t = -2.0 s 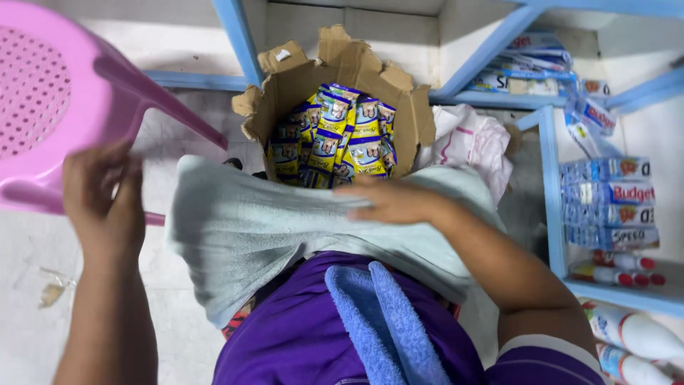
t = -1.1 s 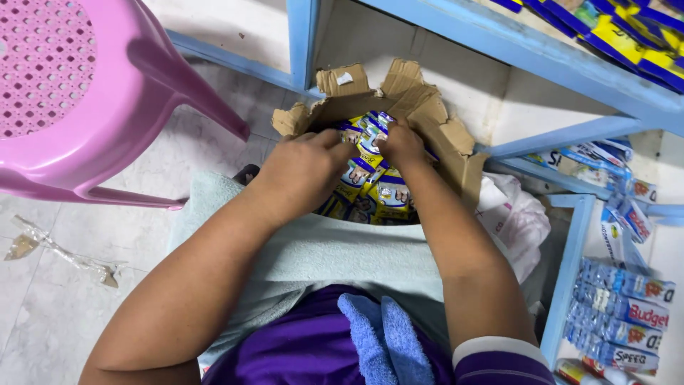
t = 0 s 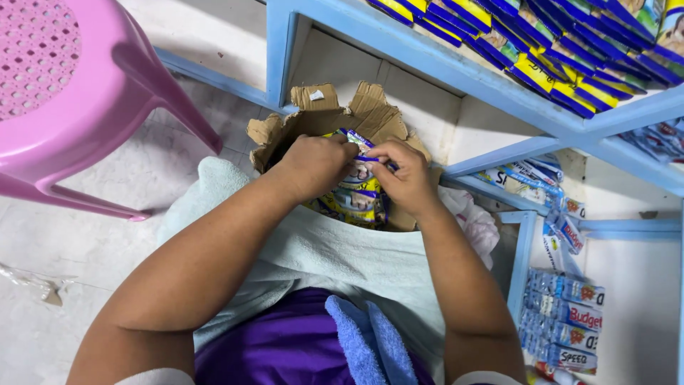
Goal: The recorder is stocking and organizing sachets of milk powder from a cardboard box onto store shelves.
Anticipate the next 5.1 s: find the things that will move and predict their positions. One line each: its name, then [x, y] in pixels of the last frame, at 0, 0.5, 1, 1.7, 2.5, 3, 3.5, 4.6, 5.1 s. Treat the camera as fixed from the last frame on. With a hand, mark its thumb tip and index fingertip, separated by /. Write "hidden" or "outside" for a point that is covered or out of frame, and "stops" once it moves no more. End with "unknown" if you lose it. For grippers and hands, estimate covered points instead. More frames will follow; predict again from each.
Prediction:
yellow and blue Birch Tree twin sachet: [361, 166] [355, 158] [354, 166] [372, 139] [418, 160] [421, 166] [398, 172] [379, 185] [389, 178]
left hand: [345, 169]/[346, 157] [340, 128]/[331, 127] [334, 115]/[329, 118] [346, 133]/[345, 130] [360, 204]/[355, 209] [369, 215]/[355, 221] [352, 183]/[356, 165] [359, 192]/[359, 173] [354, 184]/[349, 178]
right hand: [369, 169]/[368, 161] [371, 168]/[369, 163] [375, 174]/[370, 175] [405, 157]/[350, 153] [484, 158]/[459, 131] [478, 144]/[455, 130] [419, 162]/[400, 162] [392, 165]/[381, 166] [421, 156]/[409, 144]

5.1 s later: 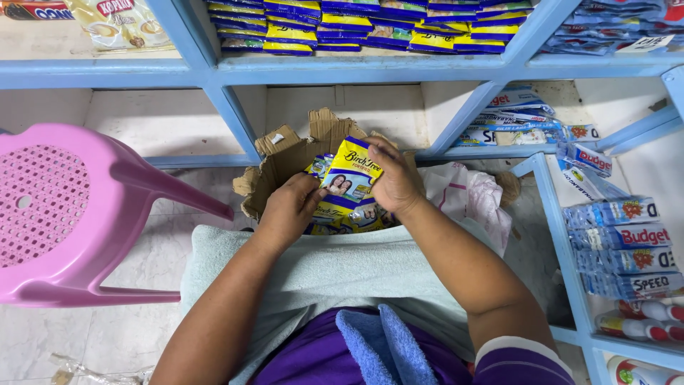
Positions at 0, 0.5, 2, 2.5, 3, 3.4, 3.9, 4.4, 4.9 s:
yellow and blue Birch Tree twin sachet: [352, 176] [353, 188] [278, 196] [292, 164] outside outside outside outside outside
left hand: [324, 194]/[320, 190] [326, 200]/[318, 197] [274, 176]/[285, 164] [279, 171]/[290, 157] [282, 75]/[262, 33] [259, 23]/outside [280, 3]/outside [282, 2]/outside outside
right hand: [372, 147]/[359, 142] [355, 166]/[353, 167] [347, 123]/[338, 122] [325, 140]/[323, 143] outside outside outside outside outside

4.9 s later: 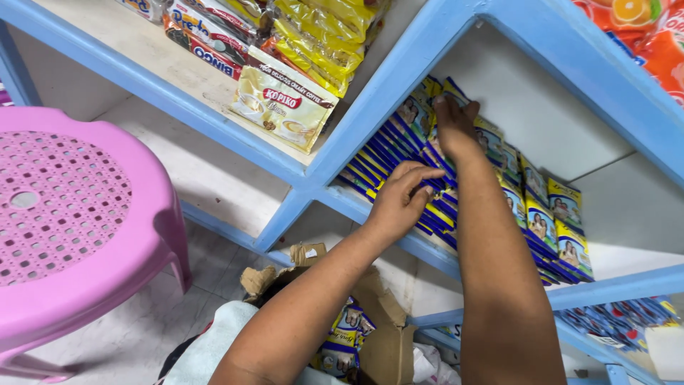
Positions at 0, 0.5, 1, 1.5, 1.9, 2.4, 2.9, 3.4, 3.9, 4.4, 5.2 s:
yellow and blue Birch Tree twin sachet: [444, 123] [449, 124] [456, 127] [481, 131] stops
yellow and blue Birch Tree twin sachet: hidden hidden hidden hidden hidden hidden [387, 313] [412, 326] [412, 305] [395, 307] [409, 310]
left hand: [429, 191]/[442, 171] [414, 179]/[428, 168] [404, 179]/[416, 169] [403, 207]/[414, 198] [397, 275]/[402, 270] [402, 282]/[410, 278] [390, 288]/[395, 282] [423, 308]/[428, 296] [426, 283]/[425, 275] [411, 261]/[407, 256] [416, 279]/[414, 268]
right hand: [445, 95]/[449, 91] [455, 94]/[451, 96] [470, 127]/[473, 122] [470, 144]/[475, 140] [379, 274]/[377, 265] [347, 307]/[346, 306] [398, 302]/[401, 300] [431, 306]/[433, 307] [414, 308]/[418, 304] [405, 304]/[406, 311] [409, 302]/[412, 284]

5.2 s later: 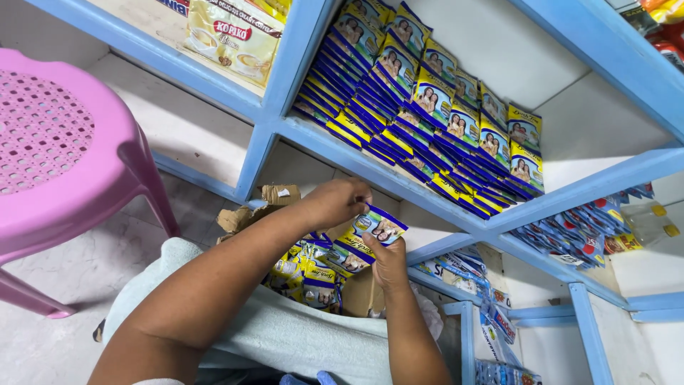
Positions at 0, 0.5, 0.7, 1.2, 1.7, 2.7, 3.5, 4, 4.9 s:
yellow and blue Birch Tree twin sachet: [363, 242] [362, 241] [385, 233] [387, 234] [384, 237] [383, 225] [395, 233] [409, 224] [408, 221]
left hand: [366, 211]/[365, 202] [366, 200]/[364, 194] [373, 227]/[374, 203] [372, 225]/[371, 221] [370, 230]/[369, 223] [371, 230]/[375, 212] [375, 236]/[362, 239] [379, 251]/[369, 247] [380, 244]/[385, 238]
right hand: [366, 235]/[369, 221] [368, 233]/[371, 219] [405, 224]/[408, 210] [424, 223]/[417, 212] [434, 222]/[420, 211] [412, 221]/[393, 204] [429, 223]/[409, 208] [446, 226]/[430, 205] [443, 226]/[431, 207]

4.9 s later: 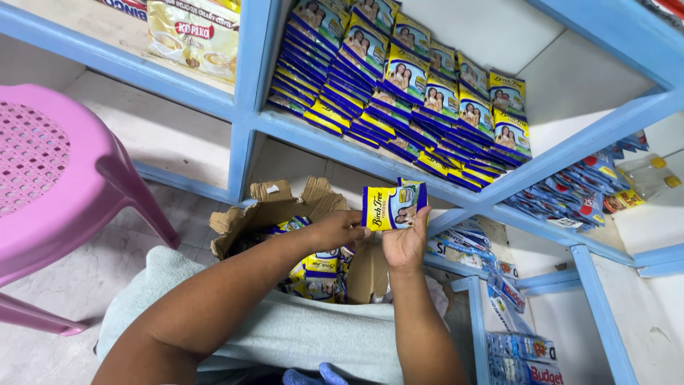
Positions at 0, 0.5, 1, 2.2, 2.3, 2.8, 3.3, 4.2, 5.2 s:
yellow and blue Birch Tree twin sachet: [394, 206] [367, 188] [343, 210] [389, 197] [397, 188] [374, 100] [352, 17] [353, 37] [364, 42]
left hand: [369, 233]/[374, 227] [348, 190]/[347, 183] [344, 185]/[340, 178] [353, 212]/[356, 198] [348, 210]/[354, 198] [320, 130]/[321, 121] [309, 80]/[305, 48] [321, 86]/[305, 37] [320, 88]/[321, 55]
right hand: [430, 207]/[416, 190] [368, 216]/[337, 231] [346, 222]/[343, 215] [411, 196]/[407, 191] [421, 188]/[418, 184] [406, 100]/[403, 105] [388, 11]/[389, 16] outside [324, 16]/outside

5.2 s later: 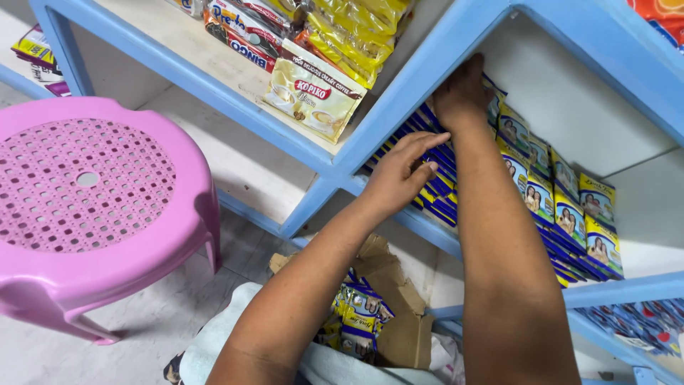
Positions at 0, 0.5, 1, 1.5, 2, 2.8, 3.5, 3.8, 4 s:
yellow and blue Birch Tree twin sachet: [470, 112] [489, 113] stops
yellow and blue Birch Tree twin sachet: hidden hidden hidden hidden [402, 263] [429, 233] [414, 240] [398, 252] [398, 262]
left hand: [434, 168]/[446, 135] [427, 204]/[438, 190] [394, 277]/[399, 276] [399, 299]/[409, 297] [395, 267]/[399, 259] [395, 237]/[402, 224] [398, 216]/[396, 199] [397, 220]/[395, 204] [404, 239]/[406, 226]
right hand: [435, 78]/[446, 58] [374, 270]/[369, 261] [354, 312]/[345, 276] [349, 273]/[354, 249] [411, 257]/[413, 247] [467, 269]/[471, 251] [437, 286]/[450, 275] [410, 296]/[414, 285] [400, 312]/[400, 279]

